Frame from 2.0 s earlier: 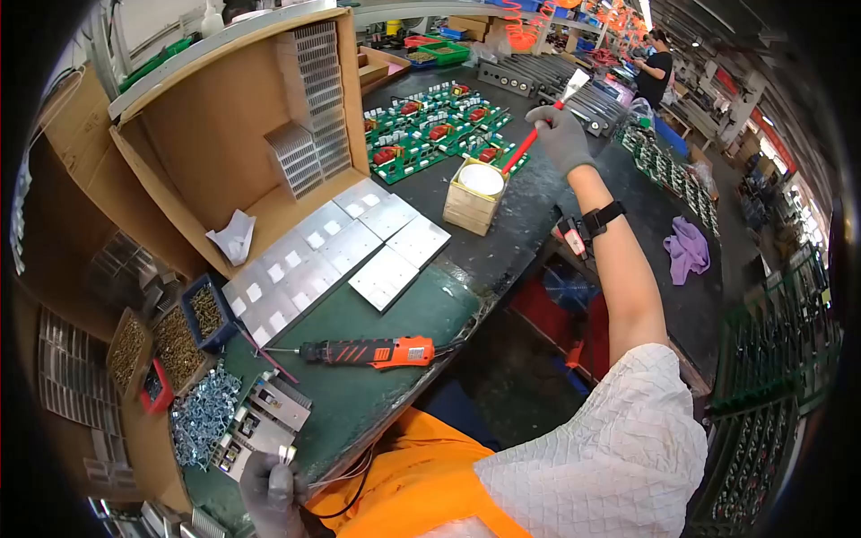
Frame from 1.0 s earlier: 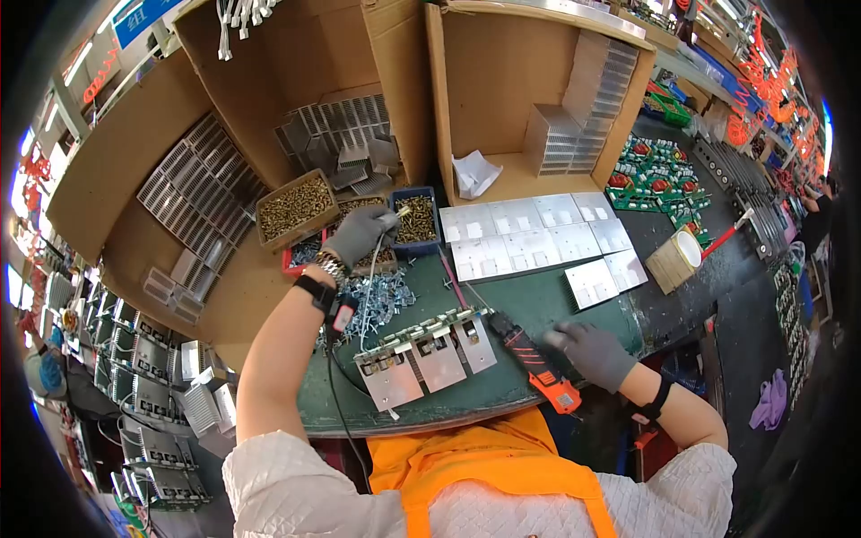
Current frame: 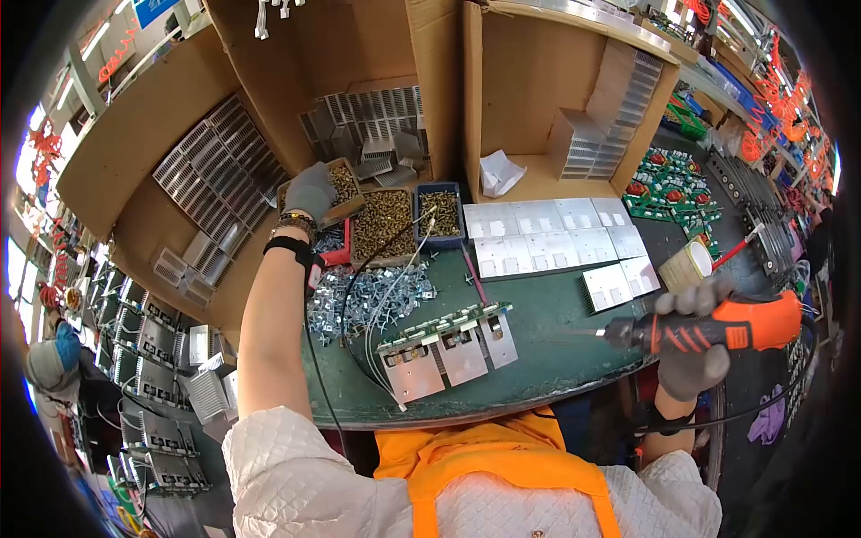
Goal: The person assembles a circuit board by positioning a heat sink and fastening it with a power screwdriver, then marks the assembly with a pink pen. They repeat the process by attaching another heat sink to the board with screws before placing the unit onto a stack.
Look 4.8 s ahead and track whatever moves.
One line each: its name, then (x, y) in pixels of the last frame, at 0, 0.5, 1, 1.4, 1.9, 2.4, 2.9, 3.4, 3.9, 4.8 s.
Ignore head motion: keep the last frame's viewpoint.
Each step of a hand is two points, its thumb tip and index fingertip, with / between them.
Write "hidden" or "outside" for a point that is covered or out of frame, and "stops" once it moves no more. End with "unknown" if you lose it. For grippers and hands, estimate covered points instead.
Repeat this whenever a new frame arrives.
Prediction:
orange and black power screwdriver: (700, 330) (681, 365) (628, 416) (635, 422) (665, 359) (655, 330) (658, 310) (661, 313) (659, 323) (637, 354)
brass screw: hidden hidden (427, 407) (434, 405) (461, 398) (452, 374) (475, 348) (479, 345) (475, 352) (448, 331)
left hand: (326, 187)/(324, 180) (448, 398)/(433, 382) (450, 422)/(437, 408) (448, 415)/(434, 402) (452, 419)/(370, 340) (422, 392)/(353, 325) (296, 296)/(290, 253) (332, 247)/(333, 237) (326, 240)/(322, 234) (422, 333)/(428, 311)
right hand: (717, 363)/(715, 284) (731, 395)/(764, 286) (647, 466)/(696, 397) (655, 477)/(705, 405) (712, 373)/(724, 291) (694, 335)/(702, 262) (677, 319)/(698, 250) (685, 318)/(695, 243) (695, 329)/(699, 251) (673, 400)/(712, 287)

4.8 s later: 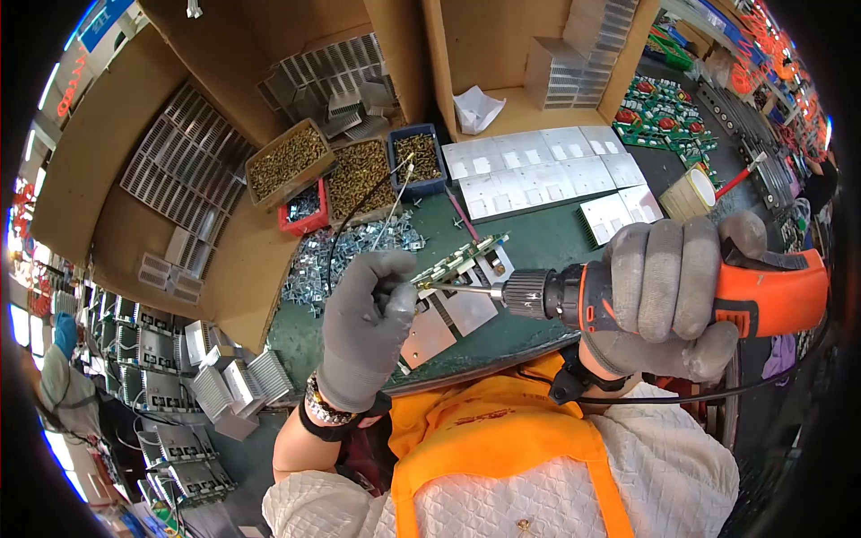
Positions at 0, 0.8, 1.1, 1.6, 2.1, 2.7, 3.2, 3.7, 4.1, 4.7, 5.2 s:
orange and black power screwdriver: (663, 293) (669, 278) (677, 235) (696, 219) (678, 263) (534, 383) (501, 414) (430, 456) (421, 459) (411, 467) (566, 222)
black sensor wire: (334, 242) (334, 242) (334, 242) (332, 306) (328, 347) (282, 334) (281, 334) (283, 329) (283, 345) (280, 349) (276, 347)
brass screw: (425, 284) (447, 271) (473, 240) (522, 209) (470, 280) (373, 373) (353, 379) (319, 396) (316, 398) (313, 405) (417, 333)
small metal clip: (417, 282) (424, 282) (439, 273) (491, 239) (462, 284) (418, 334) stops
left hand: (406, 290)/(409, 263) (420, 281)/(419, 257) (445, 261)/(448, 234) (391, 180)/(383, 174) (331, 187)/(335, 184) (379, 351)/(376, 357) (386, 350)/(385, 356) (385, 353)/(387, 358) (387, 344)/(388, 350) (387, 348)/(385, 353) (372, 304)/(366, 325)
right hand: (719, 355)/(754, 205) (707, 361)/(738, 230) (730, 276)/(729, 174) (734, 242)/(733, 164) (717, 298)/(724, 185) (548, 442)/(557, 333) (494, 453)/(498, 383) (432, 494)/(400, 445) (433, 494)/(383, 440) (418, 498)/(370, 457) (549, 239)/(532, 190)

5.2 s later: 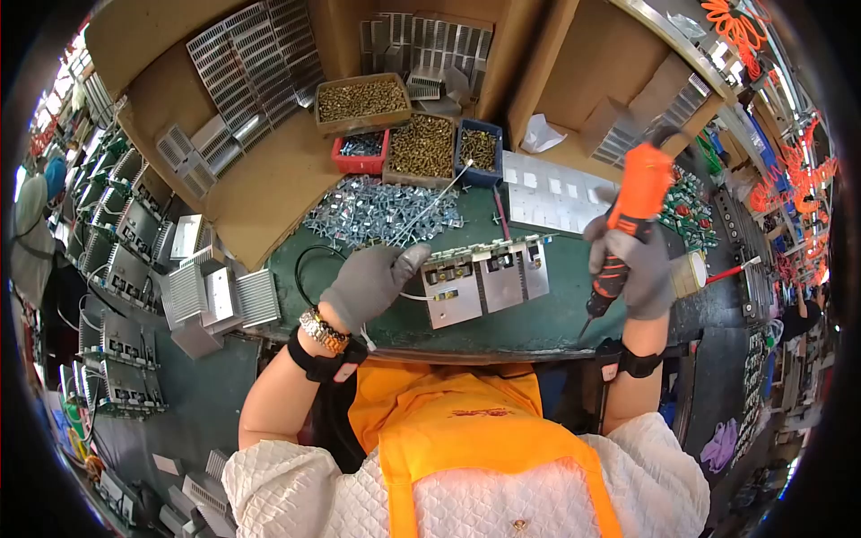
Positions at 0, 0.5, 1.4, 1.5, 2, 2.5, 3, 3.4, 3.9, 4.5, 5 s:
orange and black power screwdriver: (627, 231) (593, 268) (709, 297) (711, 298) (739, 289) (712, 296) (707, 286) (688, 255) (695, 259) (710, 275) (717, 295)
circuit board with heat sinks attached: (484, 280) (499, 286) stops
black sensor wire: (299, 262) (302, 257) (370, 213) stops
brass screw: hidden hidden hidden hidden hidden (486, 287) (482, 295) (509, 248) (529, 246) (559, 221) (546, 237)
left hand: (427, 250)/(396, 274) (455, 335)/(430, 309) (369, 110)/(370, 107) (365, 114)/(362, 113) (410, 102)/(409, 94) (494, 297)/(475, 281) (486, 292)/(472, 291) (434, 138)/(430, 129) (352, 152)/(353, 152) (469, 239)/(462, 230) (476, 258)/(461, 253)
right hand: (616, 237)/(605, 202) (580, 288)/(569, 268) (716, 313)/(714, 263) (720, 315)/(719, 263) (762, 313)/(768, 248) (718, 339)/(767, 255) (740, 337)/(763, 251) (722, 283)/(730, 205) (728, 279)/(731, 217) (717, 321)/(765, 245) (726, 341)/(772, 269)

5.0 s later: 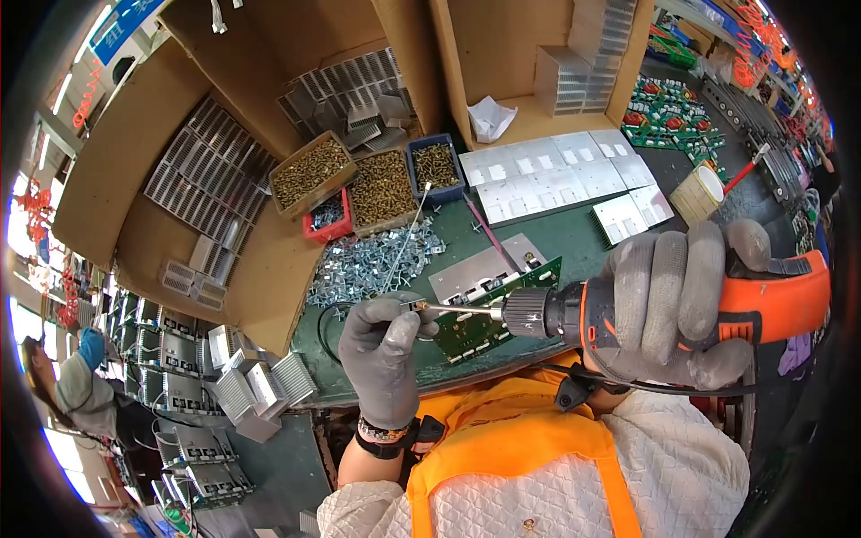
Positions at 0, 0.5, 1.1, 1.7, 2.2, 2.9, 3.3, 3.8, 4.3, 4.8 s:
orange and black power screwdriver: (670, 305) (673, 298) (662, 294) (687, 235) (617, 157) (456, 133) (399, 145) (396, 140) (403, 139) (441, 115)
white sensor wire: (400, 256) (400, 256) (400, 256) (377, 329) (332, 333) (345, 330) (344, 332) (343, 337) (347, 346) hidden
brass screw: (421, 307) (427, 306) (428, 298) (482, 253) (469, 259) (435, 268) (423, 265) (423, 268) (427, 267) hidden
small metal clip: (412, 305) (412, 304) (417, 305) (471, 274) (469, 278) (454, 286) (450, 285) (450, 288) (450, 288) hidden
left hand: (410, 317)/(402, 313) (407, 316)/(400, 310) (419, 316)/(411, 308) (424, 208)/(411, 198) (404, 279)/(406, 269) (429, 309)/(430, 291) (426, 307)/(430, 291) (426, 312)/(431, 291) (425, 317)/(438, 293) (415, 313)/(424, 293)
right hand: (695, 365)/(762, 235) (700, 353)/(758, 230) (702, 355)/(739, 252) (746, 273)/(736, 164) (673, 138)/(620, 82) (460, 102)/(446, 94) (379, 123)/(382, 122) (377, 125)/(377, 124) (387, 122)/(382, 124) (437, 102)/(412, 116)

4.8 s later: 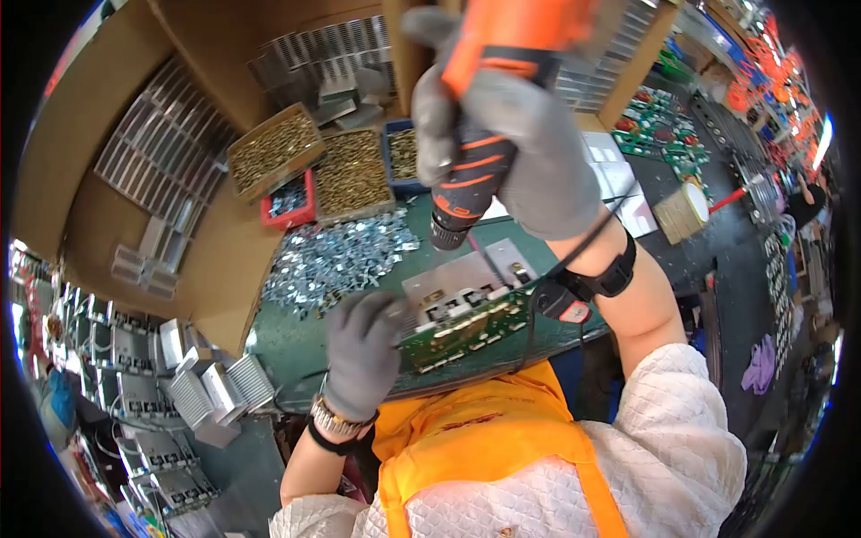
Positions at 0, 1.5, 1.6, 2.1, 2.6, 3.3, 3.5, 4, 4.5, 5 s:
orange and black power screwdriver: (491, 108) (673, 268) stops
circuit board with heat sinks attached: (471, 307) (355, 402) (258, 465) outside hidden hidden hidden hidden hidden hidden
green circuit board with red coil: hidden hidden hidden hidden hidden (650, 135) (650, 135) (627, 134) (652, 127) (613, 205)
white sensor wire: hidden (259, 513) outside hidden hidden hidden hidden hidden hidden hidden
left hand: (388, 325)/(401, 305) (405, 532)/(338, 500) outside unknown
right hand: (473, 85)/(422, 96) (597, 299)/(587, 288) (546, 318)/(531, 311) (448, 374)/(430, 377) (454, 373)/(433, 371) (667, 196)/(675, 176) (672, 198)/(676, 184) (633, 124)/(631, 119) (660, 121)/(661, 119) (661, 210)/(656, 199)

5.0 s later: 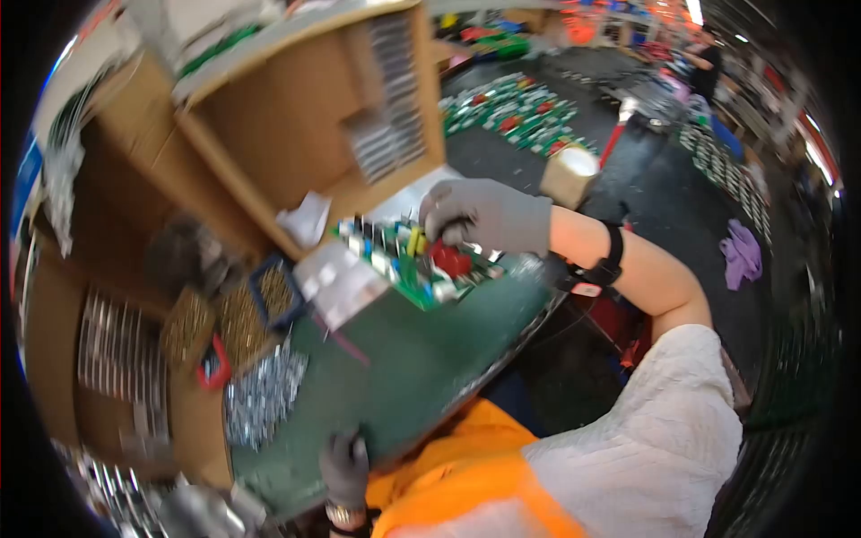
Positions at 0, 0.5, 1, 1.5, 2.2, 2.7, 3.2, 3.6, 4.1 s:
orange and black power screwdriver: (575, 244) (575, 244) (575, 244) (567, 235) (585, 311) (506, 366) (464, 405) (502, 401) (580, 363)
green circuit board with red coil: (417, 260) (359, 431) (351, 416) (358, 408) stops
brass screw: hidden hidden hidden hidden hidden hidden (337, 350) (390, 324) (546, 242)
left hand: (360, 444)/(355, 433) (329, 484)/(317, 470) (354, 468)/(342, 453) (276, 426)/(273, 412) (255, 331)/(252, 324) (233, 321)/(235, 313) (320, 340)/(336, 342) (411, 324)/(407, 315) (485, 288)/(453, 249)
right hand: (451, 242)/(435, 238) (382, 429)/(374, 425) (373, 392)/(357, 393) (569, 255)/(579, 224) (617, 312)/(565, 310) (539, 404)/(478, 373) (495, 454)/(456, 397) (539, 442)/(497, 389) (594, 403)/(575, 351)

